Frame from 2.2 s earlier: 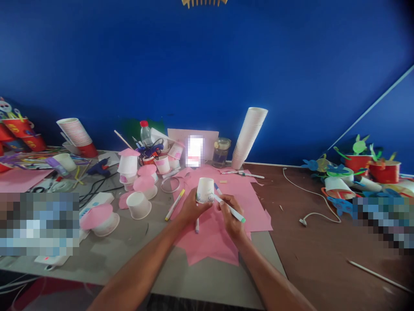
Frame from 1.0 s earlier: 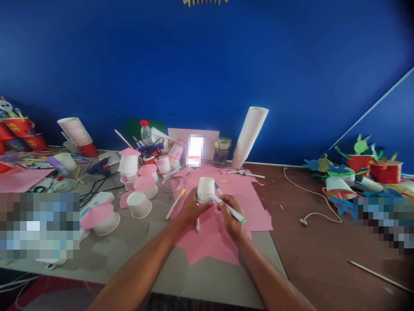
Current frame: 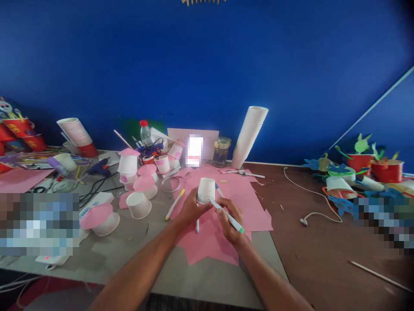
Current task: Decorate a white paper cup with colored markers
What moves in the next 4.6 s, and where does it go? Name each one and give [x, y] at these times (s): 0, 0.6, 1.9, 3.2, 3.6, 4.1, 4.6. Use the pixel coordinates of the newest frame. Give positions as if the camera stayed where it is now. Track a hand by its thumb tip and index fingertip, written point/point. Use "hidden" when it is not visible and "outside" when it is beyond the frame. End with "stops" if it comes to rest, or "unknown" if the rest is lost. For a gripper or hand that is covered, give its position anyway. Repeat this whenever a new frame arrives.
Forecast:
white paper cup with marker drawings: [206, 190] [208, 192] [207, 191] [210, 192] [214, 191] [211, 193] [213, 196]
white marker with green end: [227, 216] [226, 216] [231, 217] [226, 202] [228, 200] [223, 200] [248, 199]
green marker cap: hidden hidden hidden hidden [195, 198] [188, 188] [193, 190]
right hand: [220, 208]/[216, 204] [218, 207]/[215, 203] [223, 206]/[219, 201] [214, 204]/[219, 188] [216, 202]/[222, 186] [216, 204]/[218, 188] [247, 196]/[237, 184]

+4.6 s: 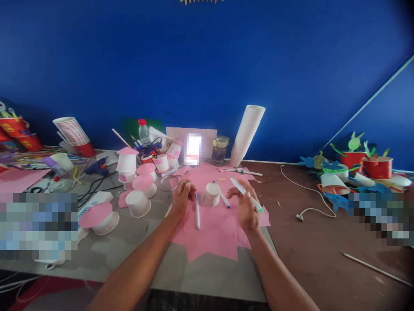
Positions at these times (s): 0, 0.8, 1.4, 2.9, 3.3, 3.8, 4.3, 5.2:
white marker with green end: [246, 195] [231, 200] [225, 201] [242, 190] [232, 192] [224, 185] stops
green marker cap: [191, 188] [198, 191] [202, 193] [235, 175] [232, 181] [222, 181] stops
white marker with yellow end: [168, 211] [168, 211] [168, 211] [168, 211] [176, 208] [185, 204] [193, 200] [225, 197]
yellow marker cap: [181, 190] [181, 190] [181, 190] [181, 190] [183, 190] [185, 190] [193, 181] [237, 186]
left hand: [192, 183]/[191, 182] [198, 194]/[201, 191] [201, 194]/[203, 193] [196, 190]/[199, 190] [185, 191]/[187, 188] [183, 191]/[184, 189] [195, 183]/[197, 187] [220, 209]/[222, 218]
right hand: [246, 193]/[236, 182] [227, 198]/[223, 199] [221, 199]/[219, 201] [234, 191]/[235, 183] [232, 199]/[225, 185] [223, 205]/[223, 190] [223, 197]/[218, 193] [225, 197]/[221, 202]

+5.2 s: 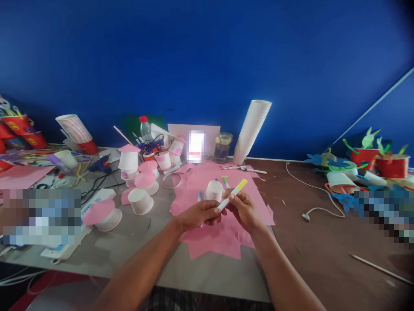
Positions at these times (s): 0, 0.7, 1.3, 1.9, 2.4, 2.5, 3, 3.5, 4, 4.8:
white paper cup with marker drawings: [214, 191] [214, 191] [214, 191] [214, 191] [214, 191] [214, 191] [214, 191] [215, 193] [213, 188] [207, 184]
white marker with yellow end: [230, 198] [227, 204] [222, 214] [213, 210] [208, 200] [209, 200] [240, 186] [231, 188] [234, 186] [244, 197]
yellow marker cap: [241, 185] [235, 192] [228, 199] [234, 191] [229, 198] [229, 199] [224, 206] stops
left hand: [223, 208]/[224, 217] [227, 208]/[229, 216] [228, 208]/[227, 218] [212, 199]/[218, 203] [204, 191]/[208, 191] [205, 192]/[210, 193] [203, 191]/[201, 181] [206, 206]/[211, 185] [215, 202]/[212, 184] [212, 195]/[207, 184]
right hand: [228, 195]/[224, 201] [234, 192]/[227, 199] [232, 193]/[224, 203] [231, 192]/[228, 191] [218, 208]/[214, 192] [214, 212]/[206, 199] [231, 193]/[229, 183] [224, 199]/[220, 186] [224, 194]/[224, 182] [240, 193]/[235, 192]

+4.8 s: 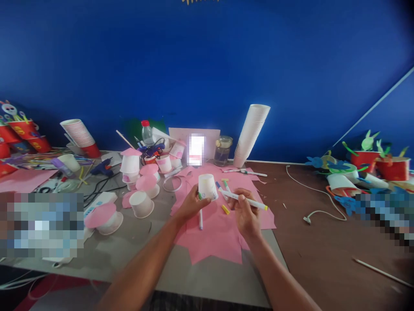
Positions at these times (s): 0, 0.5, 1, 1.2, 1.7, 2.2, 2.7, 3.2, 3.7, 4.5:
white marker with yellow end: [244, 200] [232, 212] [231, 212] [230, 211] [231, 210] [231, 211] [231, 211] [229, 212] stops
right hand: [241, 195]/[235, 195] [223, 205]/[220, 198] [222, 203]/[219, 198] [222, 203]/[219, 198] [222, 203]/[220, 198] [221, 204]/[219, 199] [221, 203]/[220, 198] [220, 203]/[218, 198] stops

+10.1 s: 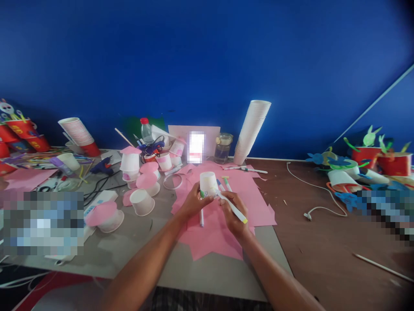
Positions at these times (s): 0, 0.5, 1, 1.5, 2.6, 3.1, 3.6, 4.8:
right hand: [223, 200]/[221, 195] [225, 199]/[223, 194] [226, 199]/[223, 195] [225, 199]/[223, 195] [227, 198]/[224, 194] [230, 195]/[228, 192] [230, 197]/[227, 187] [226, 199]/[222, 193]

